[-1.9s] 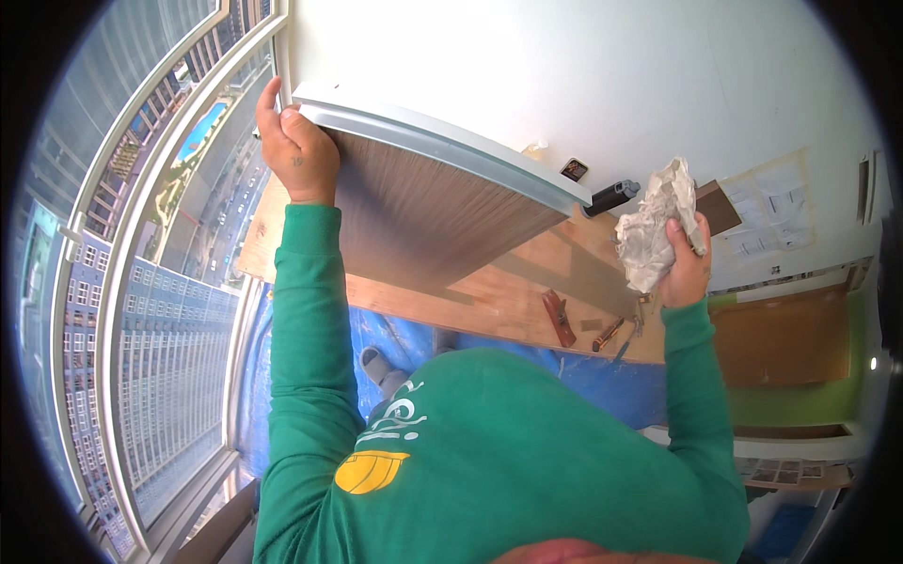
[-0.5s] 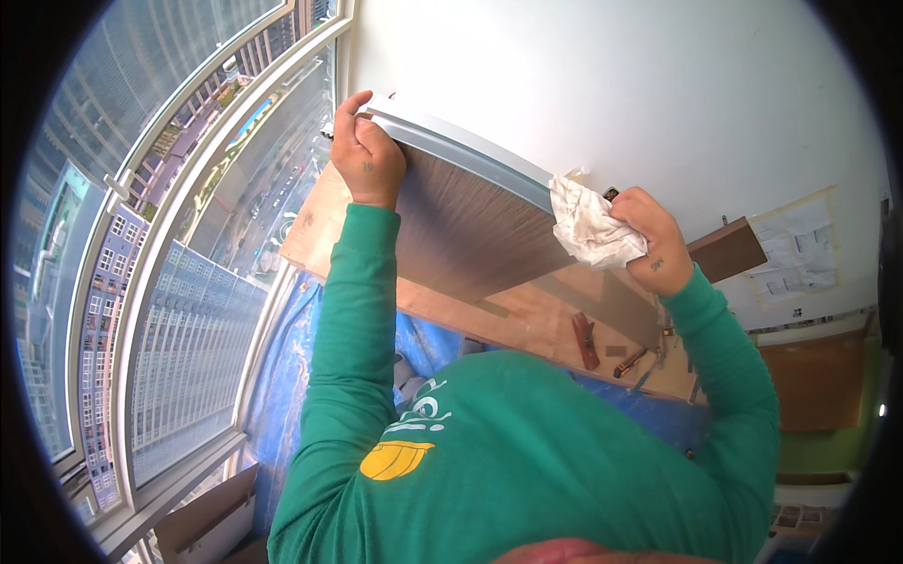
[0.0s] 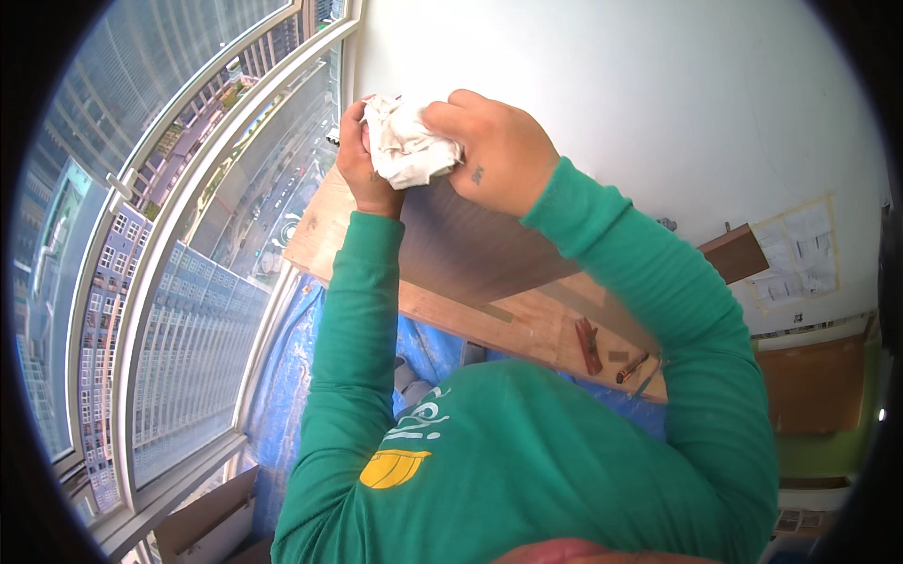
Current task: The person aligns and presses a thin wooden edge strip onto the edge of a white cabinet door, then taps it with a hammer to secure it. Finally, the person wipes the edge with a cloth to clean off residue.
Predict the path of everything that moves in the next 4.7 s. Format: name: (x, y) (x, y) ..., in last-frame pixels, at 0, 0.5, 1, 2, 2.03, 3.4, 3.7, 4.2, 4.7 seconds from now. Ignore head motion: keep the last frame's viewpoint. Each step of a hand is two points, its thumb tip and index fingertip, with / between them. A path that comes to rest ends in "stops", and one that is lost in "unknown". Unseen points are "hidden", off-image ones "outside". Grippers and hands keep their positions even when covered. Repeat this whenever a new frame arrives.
wood-grain and white cabinet door: (470, 237) (475, 218) (478, 235) (482, 217) (481, 218) (479, 230) stops
crumpled off-white cloth: (409, 141) (601, 226) (397, 127) (672, 241) (675, 241) (616, 179) (609, 189) (608, 190) (604, 212)
left hand: (366, 127)/(374, 100) (372, 123)/(374, 90) (379, 124)/(381, 93) (364, 124)/(359, 88) (362, 124)/(358, 88) (435, 159)/(327, 92) (418, 145)/(329, 94) (335, 94)/(365, 103) (345, 95)/(366, 106)
right hand: (464, 161)/(441, 129) (620, 254)/(620, 223) (425, 133)/(422, 116) (685, 239)/(685, 227) (693, 236)/(690, 221) (638, 166)/(613, 159) (629, 178)/(602, 168) (633, 164)/(598, 164) (606, 215)/(578, 202)

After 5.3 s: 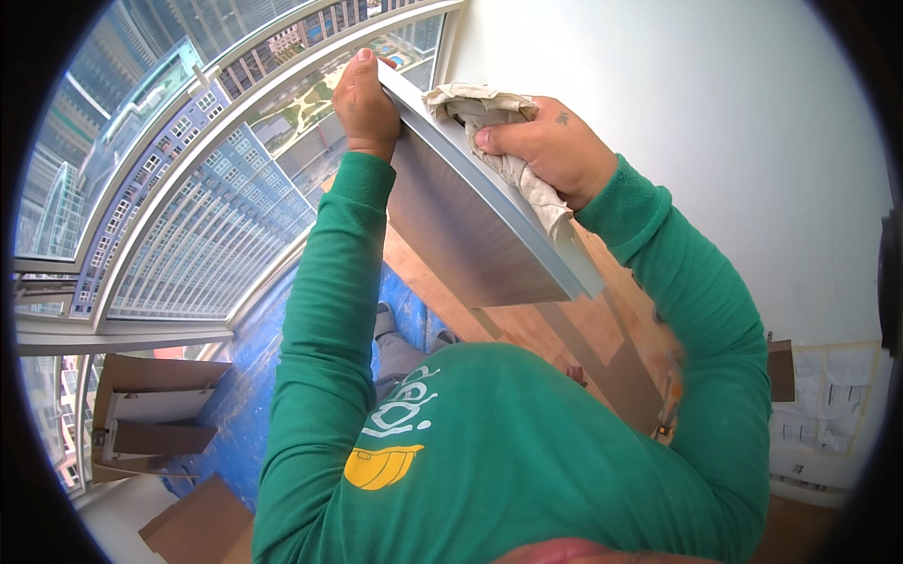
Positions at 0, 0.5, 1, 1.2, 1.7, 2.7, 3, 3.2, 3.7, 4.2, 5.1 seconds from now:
wood-grain and white cabinet door: (474, 219) (466, 215) (463, 217) (457, 232) (409, 225) (392, 225) (414, 251) (423, 262) (411, 217) (428, 211) (452, 210)
crumpled off-white cloth: (497, 138) (577, 235) (546, 198) (573, 256) (510, 265) (456, 268) (376, 134) (414, 195) (485, 263) (343, 67) (399, 65)
left hand: (361, 54)/(391, 67) (354, 59)/(386, 70) (353, 60)/(387, 72) (334, 69)/(369, 79) (288, 80)/(341, 92) (285, 99)/(331, 108) (299, 85)/(340, 98) (299, 89)/(343, 102) (294, 86)/(361, 89) (296, 90)/(345, 54) (341, 65)/(373, 40)
right hand: (481, 144)/(469, 137) (564, 229)/(546, 216) (529, 206)/(506, 184) (567, 255)/(537, 225) (531, 302)/(533, 275) (482, 292)/(474, 269) (393, 172)/(386, 155) (441, 232)/(428, 205) (514, 294)/(517, 263) (344, 77)/(345, 79) (381, 66)/(382, 75)

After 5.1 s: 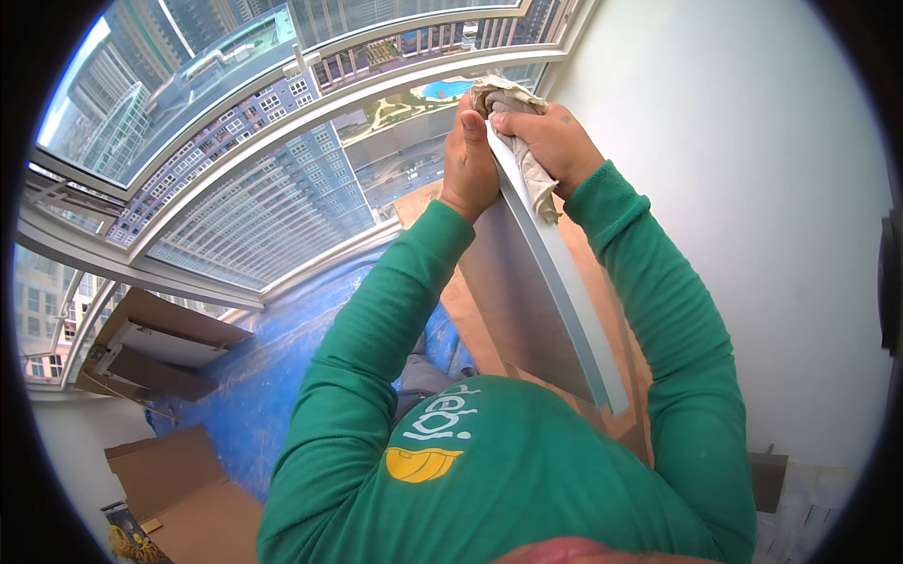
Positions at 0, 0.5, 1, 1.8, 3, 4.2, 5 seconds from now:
wood-grain and white cabinet door: (529, 282) (513, 291) (513, 271) (451, 300) (527, 303) (521, 284) (466, 287)
crumpled off-white cloth: (516, 127) (604, 388) (675, 416) (606, 377) (555, 275) (593, 417) (581, 395)
left hand: (464, 112)/(493, 88) (439, 115)/(457, 92) (457, 93)/(482, 91) (357, 124)/(418, 123) (459, 111)/(495, 123) (484, 83)/(498, 97) (430, 95)/(451, 97)
right hand: (499, 123)/(497, 130) (593, 399)/(595, 390) (684, 416)/(676, 392) (606, 378)/(598, 368) (573, 302)/(570, 280) (609, 408)/(608, 398) (590, 388)/(589, 385)

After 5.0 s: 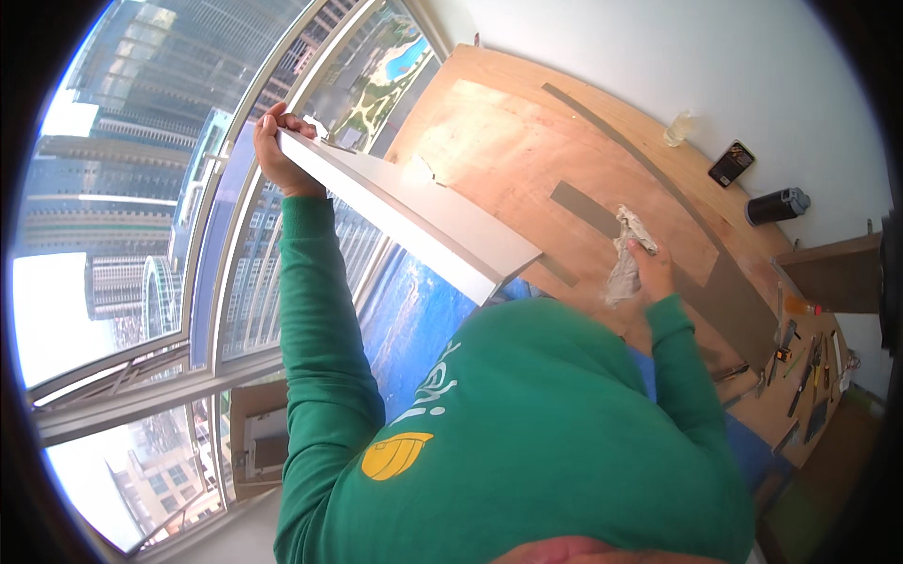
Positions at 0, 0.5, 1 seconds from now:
wood-grain and white cabinet door: (416, 219) (401, 260) (405, 264)
left hand: (265, 121)/(283, 106) (242, 180)/(263, 155) (241, 183)/(261, 156)

